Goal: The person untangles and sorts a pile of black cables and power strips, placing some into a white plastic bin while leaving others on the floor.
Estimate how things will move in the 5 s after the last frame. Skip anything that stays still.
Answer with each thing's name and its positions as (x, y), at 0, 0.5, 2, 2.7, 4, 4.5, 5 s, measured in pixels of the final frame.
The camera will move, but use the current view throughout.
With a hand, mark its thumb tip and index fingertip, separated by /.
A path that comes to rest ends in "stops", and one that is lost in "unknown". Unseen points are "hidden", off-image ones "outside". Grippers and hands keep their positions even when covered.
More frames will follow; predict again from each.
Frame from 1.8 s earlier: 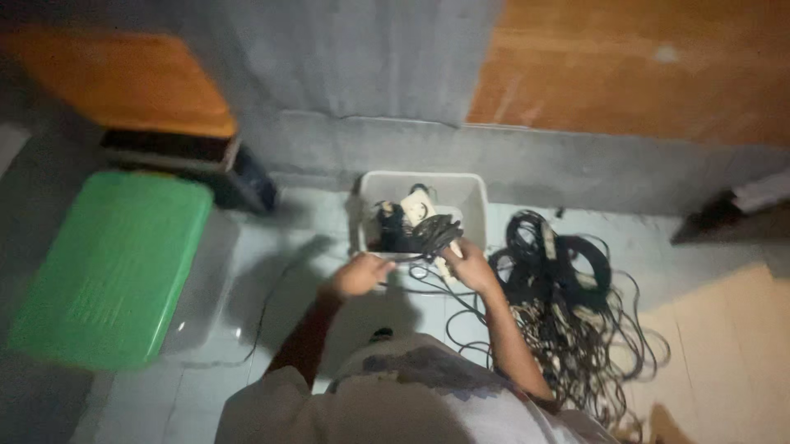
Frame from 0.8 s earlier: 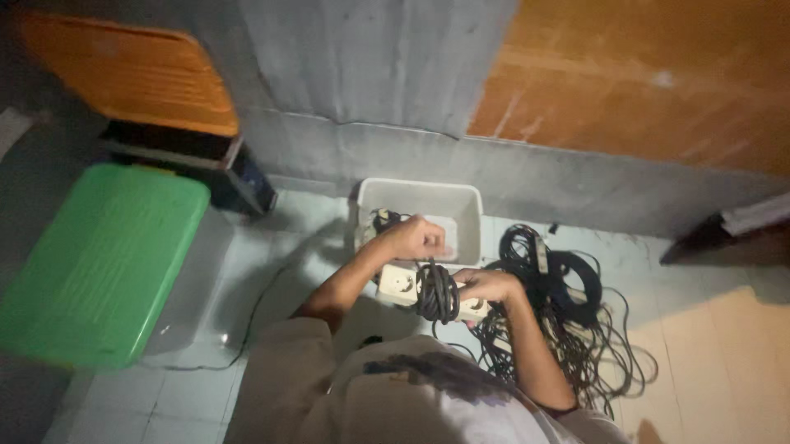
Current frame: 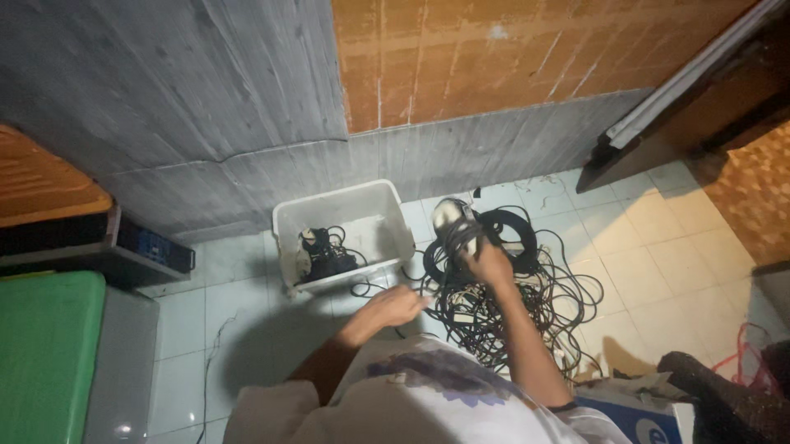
white power strip with black cord: (459, 234) (459, 312) (451, 301) (486, 289) (519, 283) (487, 288) (489, 285)
left hand: (427, 299)/(408, 313) (450, 257)/(431, 252) (484, 271)/(474, 269) (473, 301)/(492, 296) (461, 310)/(455, 310) (472, 290)/(464, 276) (479, 272)/(469, 288)
right hand: (460, 256)/(477, 245) (477, 329)/(475, 319) (472, 310)/(462, 301) (499, 314)/(494, 303) (509, 307)/(557, 268) (479, 310)/(497, 282) (521, 315)/(507, 267)

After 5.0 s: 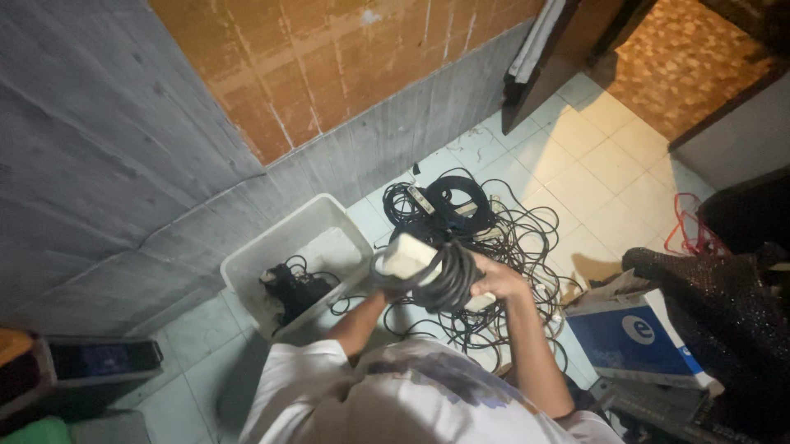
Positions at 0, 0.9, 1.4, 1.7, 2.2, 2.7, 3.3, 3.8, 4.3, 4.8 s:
white power strip with black cord: (441, 275) (409, 313) (420, 315) (420, 295) (438, 229) (437, 269) (428, 299) (432, 225) (407, 298) (414, 295)
left hand: (428, 264)/(426, 282) (423, 287)/(404, 283) (433, 263)/(423, 261) (411, 255)/(409, 269) (395, 299)/(391, 322) (422, 280)/(408, 285) (412, 262)/(407, 259) (408, 298)/(402, 303) (409, 257)/(392, 260) (407, 253)/(392, 245)
right hand: (476, 295)/(449, 252) (420, 305)/(422, 294) (439, 301)/(428, 311) (453, 302)/(428, 281) (445, 261)/(454, 219) (438, 298)/(437, 261) (464, 309)/(427, 282) (435, 242)/(446, 222) (427, 294)/(434, 281) (439, 295)/(437, 291)

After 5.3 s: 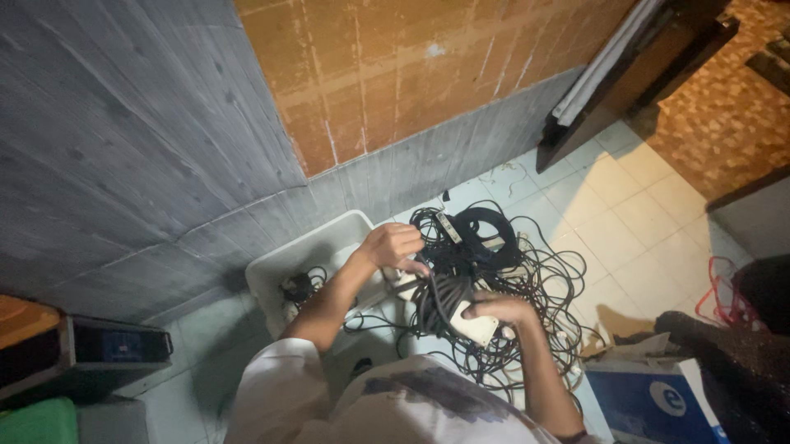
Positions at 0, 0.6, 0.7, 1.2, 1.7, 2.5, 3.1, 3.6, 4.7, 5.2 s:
white power strip with black cord: (443, 303) (444, 267) (448, 249) (437, 283) (439, 288) (476, 254) (388, 284) (375, 388) (332, 326) (343, 376)
left hand: (429, 273)/(411, 249) (427, 285)/(426, 292) (421, 302)/(420, 310) (407, 293)/(406, 289) (438, 243)/(440, 238) (409, 316)/(401, 320) (372, 350)/(360, 343) (323, 380)/(289, 370) (348, 397)/(335, 397) (305, 370)/(273, 378)
right hand: (468, 318)/(461, 295) (474, 290)/(452, 267) (469, 275)/(451, 251) (448, 296)/(447, 287) (466, 293)/(462, 281) (482, 275)/(481, 272) (403, 289)/(407, 287) (395, 355)/(404, 375) (351, 333)/(349, 325) (366, 354)/(365, 346)

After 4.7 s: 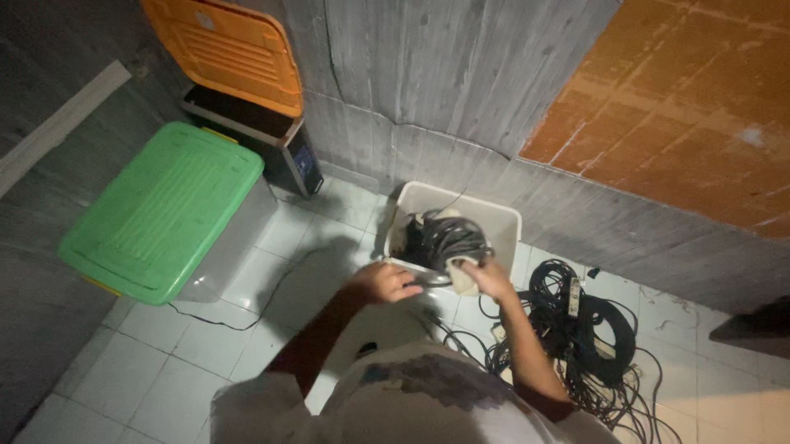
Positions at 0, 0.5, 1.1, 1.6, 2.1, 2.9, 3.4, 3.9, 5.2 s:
white power strip with black cord: (454, 244) (430, 278) (439, 297) (463, 230) (456, 277) (459, 280) (473, 244) (480, 208) (470, 243)
left hand: (418, 292)/(410, 282) (428, 249)/(406, 229) (432, 235)/(425, 232) (424, 282)/(416, 295) (426, 299)/(427, 288) (477, 202)/(474, 197) (466, 249)/(460, 251) (420, 265)/(411, 263) (436, 277)/(425, 284)
right hand: (457, 262)/(457, 255) (451, 285)/(451, 279) (471, 304)/(456, 314) (488, 248)/(481, 244) (461, 291)/(463, 278) (484, 293)/(482, 292) (496, 270)/(482, 259) (481, 236)/(485, 245) (498, 272)/(485, 252)

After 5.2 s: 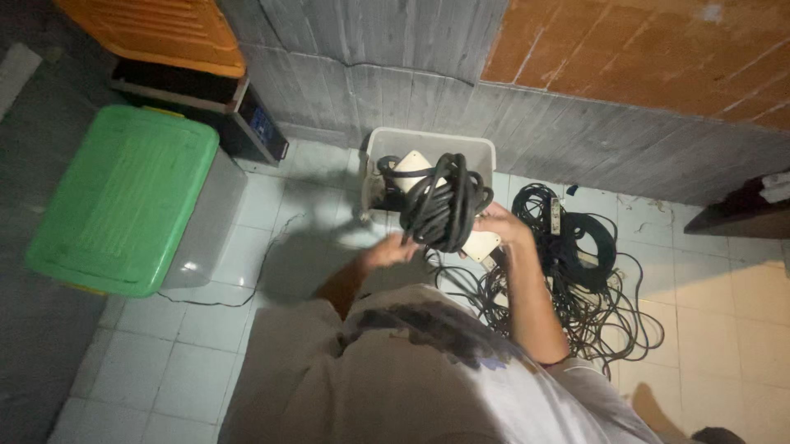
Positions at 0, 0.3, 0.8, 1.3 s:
white power strip with black cord: (443, 203) (441, 164) (423, 242) (451, 164)
left hand: (420, 245)/(411, 254) (404, 275)/(392, 279) (424, 190)/(413, 187) (435, 254)/(429, 253)
right hand: (475, 227)/(459, 210) (450, 192)/(456, 184) (458, 245)/(449, 239) (473, 197)/(462, 190)

